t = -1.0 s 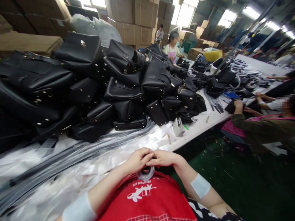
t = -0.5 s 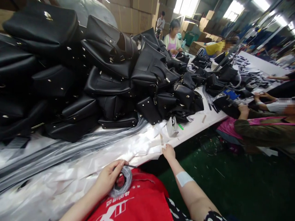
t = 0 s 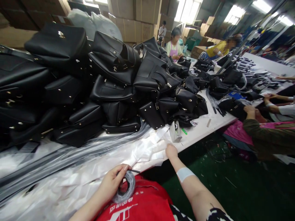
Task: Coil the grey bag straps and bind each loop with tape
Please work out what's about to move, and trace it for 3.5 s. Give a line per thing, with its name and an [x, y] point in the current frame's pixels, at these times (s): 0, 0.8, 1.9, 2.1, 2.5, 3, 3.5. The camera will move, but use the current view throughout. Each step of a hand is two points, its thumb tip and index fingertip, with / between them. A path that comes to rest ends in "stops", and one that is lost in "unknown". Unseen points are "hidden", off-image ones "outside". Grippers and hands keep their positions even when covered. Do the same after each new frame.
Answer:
grey bag strap: [124, 187] [120, 192] [114, 204] [119, 202] [117, 205] [119, 201] [118, 197]
grey bag strap: [124, 187] [120, 192] [114, 204] [119, 202] [117, 205] [119, 201] [118, 197]
white binding tape strip: [161, 153] [155, 163] [124, 179] [128, 179] [126, 179] [125, 178] [126, 183]
left hand: [129, 167]/[131, 171] [125, 171]/[131, 174] [121, 184]/[124, 189] [122, 185]/[125, 190] [119, 186]/[126, 186] [122, 182]/[123, 179] [117, 173]/[127, 177]
right hand: [169, 148]/[167, 147] [171, 159]/[166, 157] [126, 170]/[128, 169] [127, 172]/[128, 176] [125, 176]/[127, 176] [123, 184]/[126, 180] [126, 179]/[133, 178]

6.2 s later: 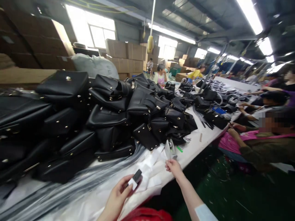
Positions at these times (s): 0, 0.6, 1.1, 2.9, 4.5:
grey bag strap: [135, 180] [112, 190] [106, 190] [173, 134] hidden
grey bag strap: [135, 180] [112, 190] [106, 190] [173, 134] hidden
white binding tape strip: [132, 184] [112, 193] [105, 194] hidden hidden
left hand: [135, 182]/[136, 176] [113, 194]/[115, 183] [106, 193]/[111, 185] unknown

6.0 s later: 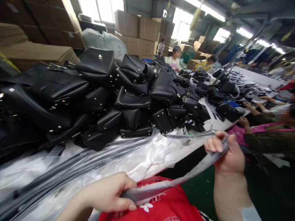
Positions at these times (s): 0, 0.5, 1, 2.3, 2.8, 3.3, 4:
grey bag strap: [180, 180] [196, 179] [185, 187] [184, 143] [183, 169] [188, 161] [187, 169]
right hand: [232, 136]/[217, 135] [294, 189]/[267, 181] [186, 191]/[182, 189] [184, 167]/[179, 170] [188, 165]/[190, 177] [187, 162]/[187, 165] [211, 158]/[206, 156]

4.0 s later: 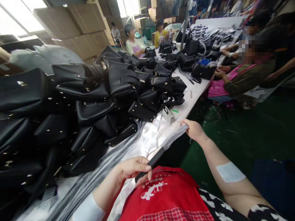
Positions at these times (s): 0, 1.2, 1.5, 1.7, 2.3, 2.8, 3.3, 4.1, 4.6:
grey bag strap: [162, 149] [155, 132] [153, 128] [157, 139] [144, 148] [144, 146] [126, 143] [122, 137] [140, 154]

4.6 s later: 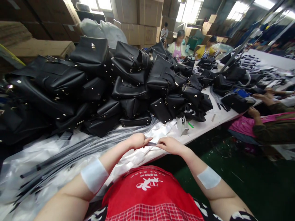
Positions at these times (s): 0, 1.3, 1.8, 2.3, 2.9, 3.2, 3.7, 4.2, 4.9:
grey bag strap: [152, 144] [149, 155] [152, 145] [152, 156] [150, 154] [147, 159] [144, 158] [145, 157] [144, 161]
left hand: [154, 138]/[144, 147] [146, 139]/[147, 157] [155, 136]/[154, 136] [154, 142]/[155, 141] [156, 142]/[157, 144] [151, 147]/[152, 150] [147, 146]/[145, 151] [148, 145]/[146, 150] [146, 148]/[144, 153]
right hand: [156, 146]/[159, 148] [154, 160]/[150, 154] [152, 148]/[152, 145] [154, 155]/[152, 151] [152, 152]/[150, 149] [149, 159]/[146, 156] [175, 140]/[175, 139] [179, 138]/[179, 138] [179, 134]/[179, 135]

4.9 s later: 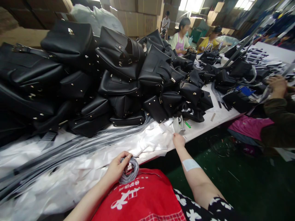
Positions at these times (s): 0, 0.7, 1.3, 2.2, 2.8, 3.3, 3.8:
grey bag strap: [129, 170] [127, 169] [128, 170] [124, 172] [123, 173] [124, 176] [124, 176]
white binding tape strip: hidden [166, 149] [176, 142] [135, 168] [132, 169] [131, 155] [128, 157]
left hand: [132, 155]/[131, 159] [131, 154]/[130, 159] [130, 154]/[133, 158] [124, 154]/[131, 158] [125, 155]/[131, 158] [129, 163]/[129, 166] [126, 161]/[128, 164]
right hand: [175, 135]/[174, 136] [173, 143]/[173, 144] [187, 138]/[185, 137] [146, 170]/[150, 175] [133, 169]/[136, 173] [129, 150]/[133, 157] [126, 156]/[129, 159]

